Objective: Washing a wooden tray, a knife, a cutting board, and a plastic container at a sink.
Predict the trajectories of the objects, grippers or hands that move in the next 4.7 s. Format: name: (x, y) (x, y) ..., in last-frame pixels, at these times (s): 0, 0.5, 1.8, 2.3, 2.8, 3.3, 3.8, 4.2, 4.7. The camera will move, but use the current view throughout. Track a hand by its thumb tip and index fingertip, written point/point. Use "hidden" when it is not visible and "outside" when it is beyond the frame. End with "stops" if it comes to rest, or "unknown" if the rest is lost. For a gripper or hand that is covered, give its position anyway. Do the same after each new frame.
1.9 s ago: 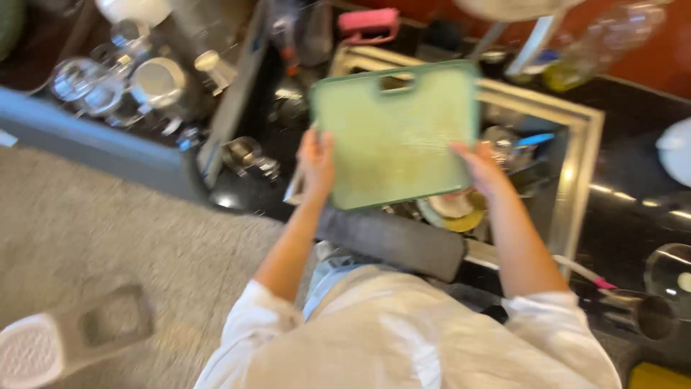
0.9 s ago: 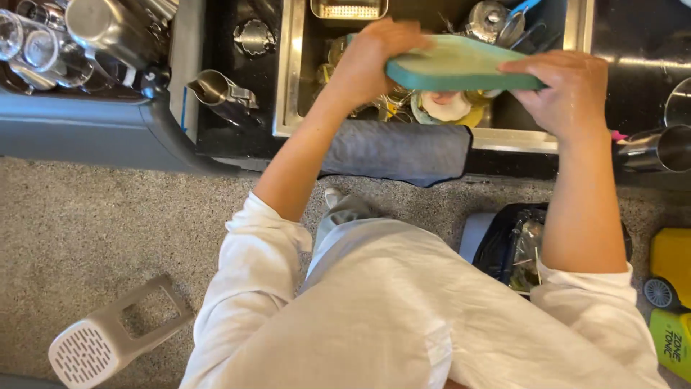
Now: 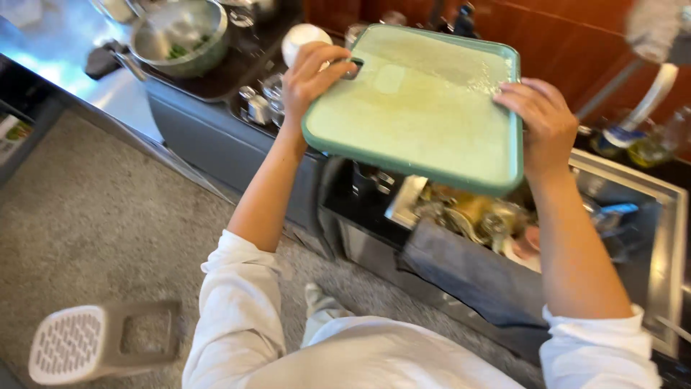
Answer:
green cutting board: (416, 106) outside outside hidden hidden hidden hidden hidden hidden
left hand: (350, 81)/(350, 66) outside (314, 21)/outside (323, 161)/(334, 156) (436, 271)/(443, 271) (338, 283)/(350, 268) (166, 254)/(168, 246) (90, 207)/(98, 203) (57, 134)/(69, 133)
right hand: (505, 112)/(503, 97) outside outside (464, 151)/(479, 141) (539, 299)/(539, 299) (372, 290)/(374, 289) (196, 242)/(201, 240) (144, 167)/(148, 171) (146, 59)/(148, 52)

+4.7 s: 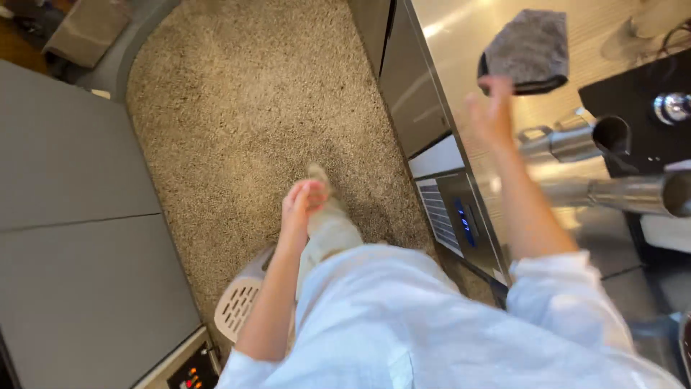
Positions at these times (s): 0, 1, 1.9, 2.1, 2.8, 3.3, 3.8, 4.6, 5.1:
dark gray wiping cloth: (527, 51) (491, 25) (465, 62) (501, 50) (370, 29) (419, 75) (386, 78) (426, 101) (441, 149)
clear plastic container: hidden outside outside (337, 20) (301, 10) outside outside (399, 24) (409, 18)
left hand: (307, 183)/(317, 181) outside (332, 33)/(332, 21) (324, 52)/(318, 35) (287, 49)/(281, 27) (305, 33)/(303, 9) outside (368, 9)/(387, 8) (380, 2)/(397, 2)
right hand: (472, 98)/(482, 83) (463, 63)/(495, 45) (458, 92)/(464, 64) (478, 69)/(498, 51) (361, 67)/(353, 34) (402, 106)/(411, 77) (363, 94)/(384, 75) (406, 93)/(431, 97) (423, 147)/(445, 149)

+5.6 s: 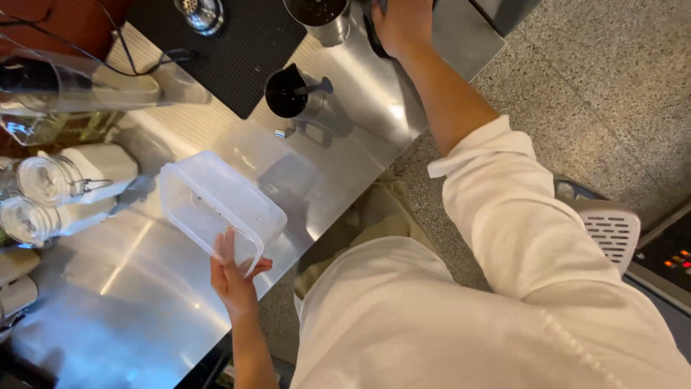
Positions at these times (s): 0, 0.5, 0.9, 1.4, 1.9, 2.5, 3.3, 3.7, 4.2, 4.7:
dark gray wiping cloth: (387, 24) (369, 155) (534, 95) outside outside outside hidden hidden hidden hidden
clear plastic container: (222, 212) (217, 221) (318, 235) (672, 217) outside outside outside outside outside outside
left hand: (226, 254)/(219, 234) (228, 272)/(215, 247) (306, 284)/(287, 258) (590, 263)/(584, 218) outside outside outside outside outside unknown
right hand: (372, 7)/outside (381, 175)/(369, 142) (516, 129)/(546, 80) outside outside outside outside outside outside outside

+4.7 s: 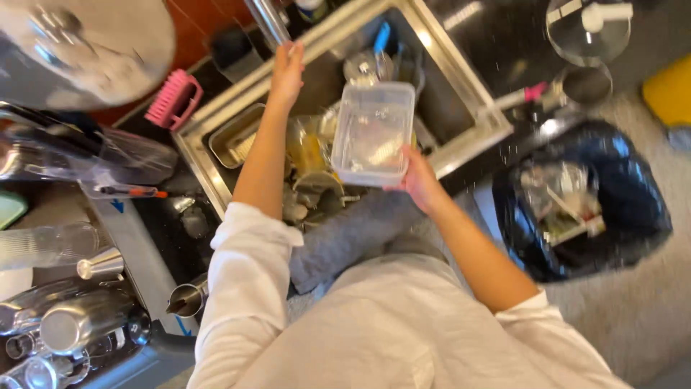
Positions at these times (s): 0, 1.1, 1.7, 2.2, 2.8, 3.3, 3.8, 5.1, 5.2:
clear plastic container: (374, 133) (349, 112) (315, 111) (412, 127) (378, 114) (401, 149) (433, 160) (307, 107) (300, 106)
left hand: (300, 44)/(295, 42) (310, 124)/(318, 130) (299, 145)/(293, 136) (380, 159)/(376, 130) (348, 147)/(355, 139) (368, 170)/(371, 147) (385, 158)/(390, 134) (270, 136)/(274, 131) (273, 141)/(271, 134)
right hand: (408, 146)/(391, 147) (361, 139)/(370, 120) (328, 145)/(337, 108) (437, 160)/(449, 147) (461, 191)/(458, 178) (482, 174)/(489, 153) (505, 195)/(504, 173) (344, 102)/(351, 81) (328, 90)/(329, 71)

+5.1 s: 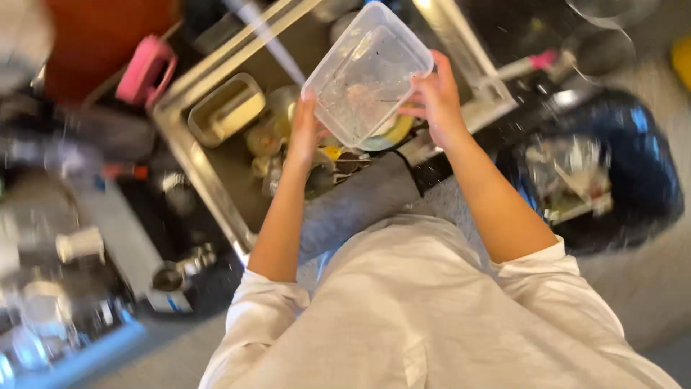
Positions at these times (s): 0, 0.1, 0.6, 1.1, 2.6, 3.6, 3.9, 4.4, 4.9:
clear plastic container: (367, 76) (359, 73) (316, 83) (343, 22) (345, 38) (192, 56) (279, 26) (326, 41) (347, 13)
left hand: (316, 102)/(315, 92) (319, 108)/(312, 96) (295, 127)/(296, 124) (288, 24)/(285, 23) (280, 80)/(281, 77) (215, 98)/(214, 94) (256, 81)/(247, 76) (293, 67)/(292, 57) (300, 62)/(291, 52)
right hand: (420, 85)/(429, 57) (403, 66)/(405, 38) (310, 30)/(324, 33) (393, 8)/outside (376, 55)/(395, 31) (237, 97)/(221, 75) (304, 58)/(332, 38) (366, 72)/(378, 12) (389, 41)/outside

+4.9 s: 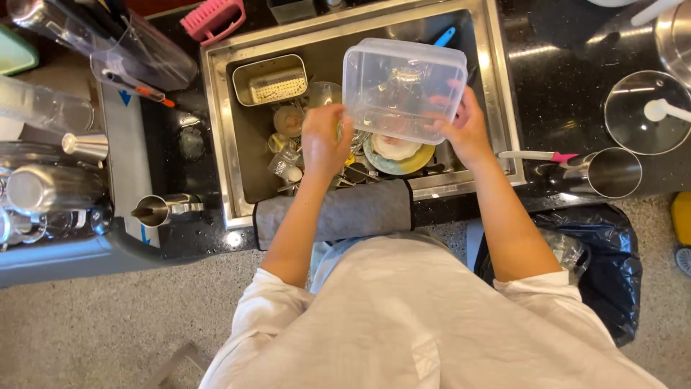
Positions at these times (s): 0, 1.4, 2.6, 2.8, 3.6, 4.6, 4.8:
clear plastic container: (404, 91) (378, 114) (384, 93) (386, 78) (412, 94) (324, 112) (303, 84)
left hand: (349, 121)/(343, 110) (378, 11)/outside outside outside (345, 23)/(358, 36) (261, 163)/(271, 148) (238, 224)/(250, 207)
right hand: (435, 128)/(449, 84) (418, 117)/(420, 104) (416, 97)/(412, 84) (417, 91)/(413, 77) (437, 123)/(443, 88) (349, 135)/(352, 89) (332, 115)/(338, 82)

